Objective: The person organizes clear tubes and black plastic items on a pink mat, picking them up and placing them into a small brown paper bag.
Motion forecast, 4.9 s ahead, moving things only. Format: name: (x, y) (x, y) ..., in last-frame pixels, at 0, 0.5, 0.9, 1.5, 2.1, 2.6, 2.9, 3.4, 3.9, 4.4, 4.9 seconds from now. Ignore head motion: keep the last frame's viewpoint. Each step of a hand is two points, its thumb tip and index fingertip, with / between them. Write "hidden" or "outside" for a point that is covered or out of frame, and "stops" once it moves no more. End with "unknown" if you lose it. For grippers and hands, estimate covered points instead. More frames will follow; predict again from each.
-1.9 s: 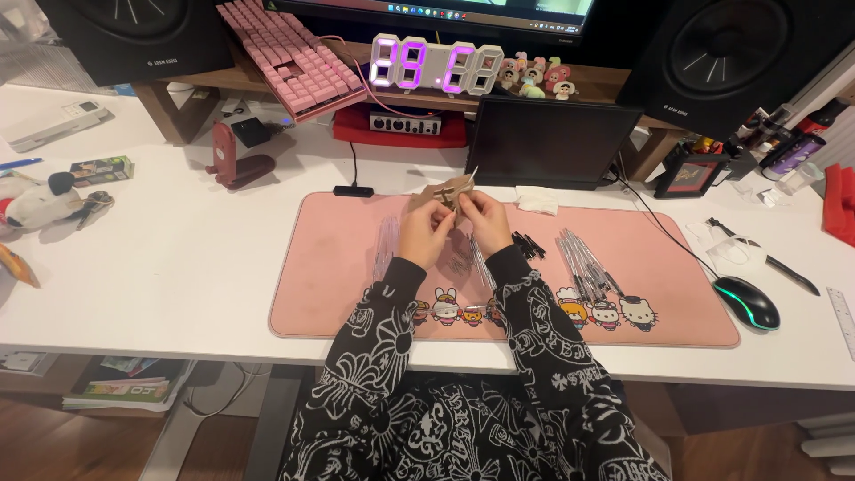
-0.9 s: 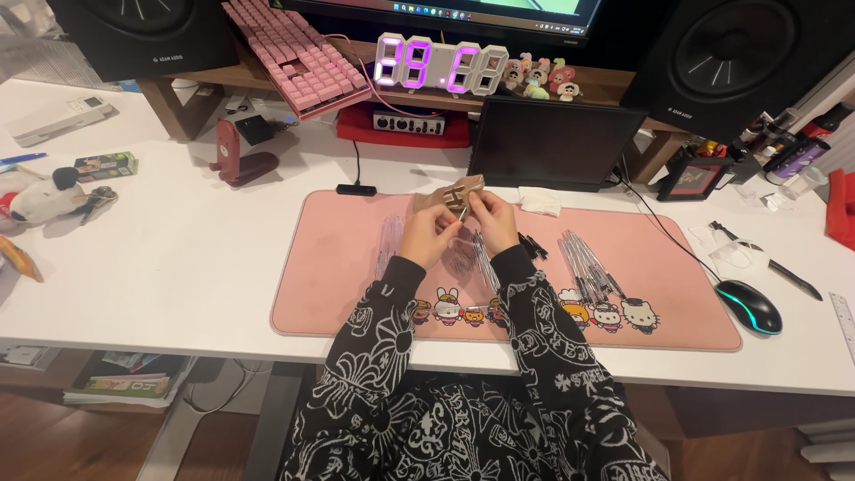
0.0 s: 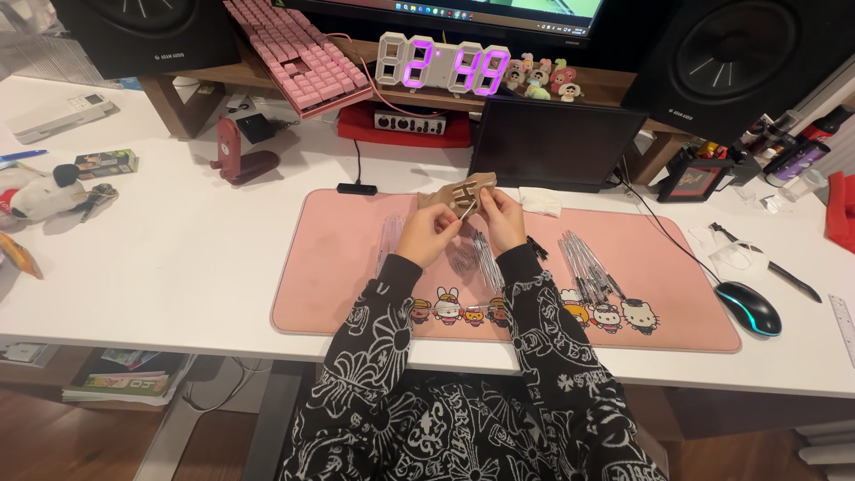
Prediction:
thin white pen refill: (466, 212) (456, 204) (442, 193) (422, 190) (465, 190) (465, 210) (465, 194) (463, 210) (464, 211) (458, 211) (457, 209)
left hand: (463, 228)/(461, 226) (447, 212)/(444, 212) (431, 190)/(428, 190) (429, 192)/(431, 191) (461, 216)/(461, 213) stops
right hand: (479, 187)/(471, 186) (478, 186)/(471, 186) (466, 195)/(464, 197) (463, 198)/(463, 200) (458, 198)/(456, 199) (472, 193)/(468, 194) (459, 199)/(459, 201) (468, 193)/(466, 194) (474, 189)/(471, 191) (466, 194)/(465, 195) (464, 196)/(463, 198)

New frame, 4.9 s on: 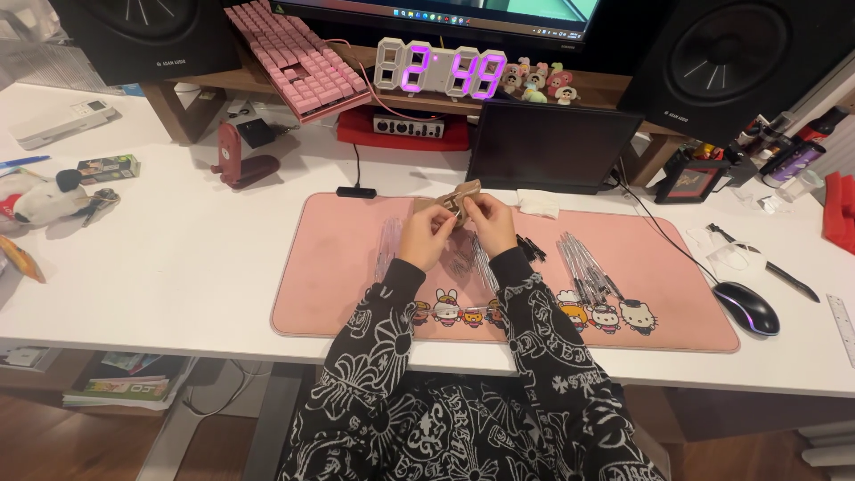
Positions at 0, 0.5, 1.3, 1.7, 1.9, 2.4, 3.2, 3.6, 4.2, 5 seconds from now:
thin white pen refill: (457, 211) (464, 211) (468, 203) (491, 216) (490, 215) (491, 209) (501, 213) (492, 210) (489, 210) (477, 213)
clear pen barrel: (474, 307) (474, 307) (474, 307) (474, 307) (477, 310) (468, 277) (454, 256) stops
left hand: (455, 222)/(457, 219) (453, 222)/(456, 219) (458, 221)/(461, 218) (477, 285)/(468, 278) (481, 328)/(469, 307) (483, 290)/(475, 285) (462, 243)/(470, 236) stops
right hand: (463, 198)/(462, 200) (482, 190)/(479, 191) (483, 188)/(476, 182) (510, 187)/(507, 183) (516, 185)/(512, 183) (526, 183)/(519, 185) (521, 184)/(524, 183) (520, 183)/(525, 181) (515, 184)/(520, 181) (490, 194)/(494, 184)

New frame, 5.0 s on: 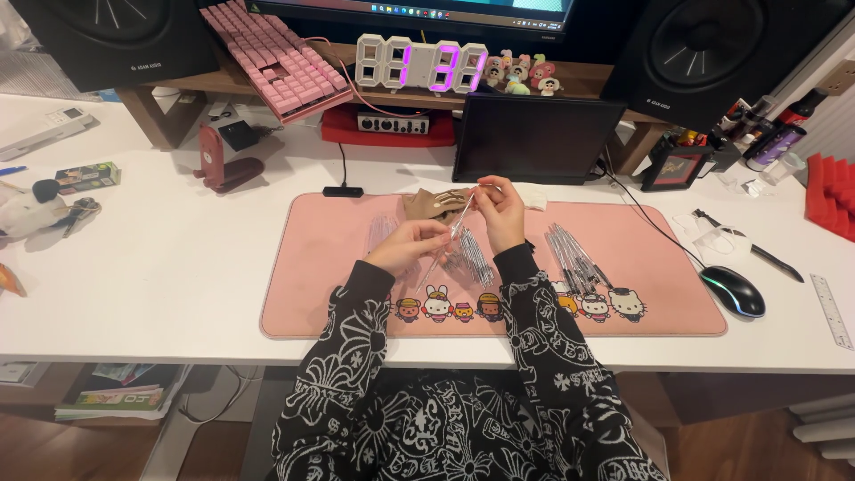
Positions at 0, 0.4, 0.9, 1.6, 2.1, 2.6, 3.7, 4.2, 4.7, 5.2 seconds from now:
thin white pen refill: (465, 210) (455, 216) (443, 230) (437, 239) (442, 238) hidden hidden hidden hidden hidden
clear pen barrel: (442, 251) (438, 250) (435, 247) (433, 247) (439, 246) (442, 275) hidden hidden (437, 299) (437, 299)
small black plastic pen part: hidden hidden hidden hidden hidden hidden (532, 235) (525, 232) (466, 216) (417, 185)
left hand: (450, 240)/(456, 235) (448, 234)/(453, 229) (445, 230)/(448, 224) (443, 226)/(447, 222) (449, 231)/(451, 224) (462, 276)/(462, 266) (463, 303)/(458, 291) (464, 295)/(457, 288) (470, 231)/(467, 221) (416, 202)/(412, 195)
right hand: (477, 190)/(480, 179) (463, 196)/(467, 187) (452, 204)/(452, 199) (455, 204)/(449, 205) (459, 205)/(452, 204) (499, 197)/(494, 197) (535, 236)/(536, 232) (534, 241)/(535, 240) (471, 215)/(467, 213) (443, 182)/(447, 175)

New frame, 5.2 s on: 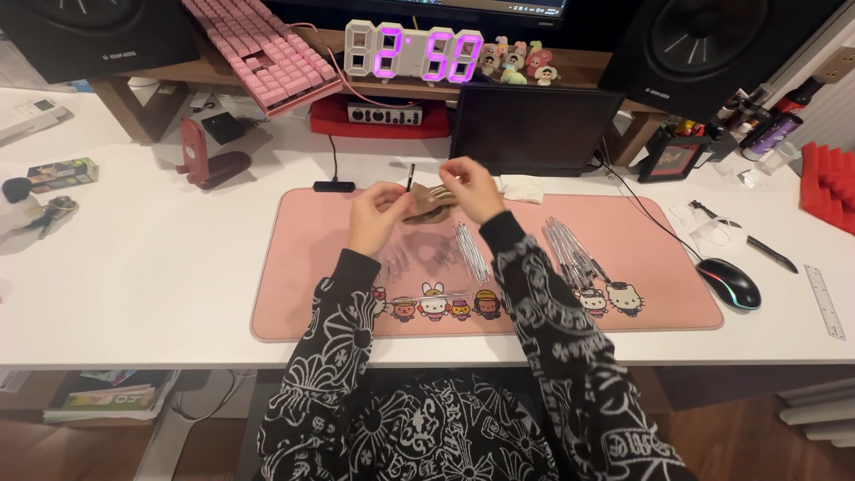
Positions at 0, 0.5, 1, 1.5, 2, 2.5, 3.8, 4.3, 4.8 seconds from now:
brown cloth: (430, 203) (432, 202) (434, 190) (417, 188) (426, 194) (438, 193) (435, 197) stops
small black plastic pen part: (410, 178) (420, 185) (429, 192) (417, 193) (422, 198) stops
left hand: (409, 195)/(405, 188) (419, 203)/(414, 191) (424, 210)/(424, 200) (429, 213)/(428, 205) (420, 208)/(419, 196) stops
right hand: (437, 173)/(440, 166) (453, 194)/(466, 175) (437, 184)/(449, 169) (435, 187)/(430, 188) (433, 190)/(429, 192) stops

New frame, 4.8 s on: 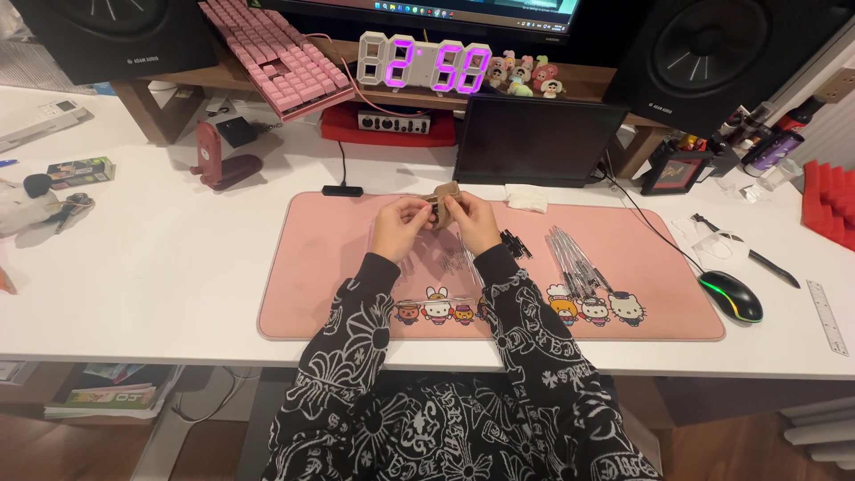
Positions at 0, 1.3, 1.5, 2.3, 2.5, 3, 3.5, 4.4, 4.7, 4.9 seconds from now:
small black plastic pen part: (434, 204) (434, 204) (434, 200) (433, 199) (431, 200) (418, 197) (432, 202) stops
left hand: (431, 210)/(431, 205) (430, 207)/(431, 203) (434, 208)/(432, 198) (431, 204)/(429, 193) (432, 203)/(429, 196) (417, 195)/(421, 193) (437, 216)/(432, 206) (433, 211)/(432, 213) stops

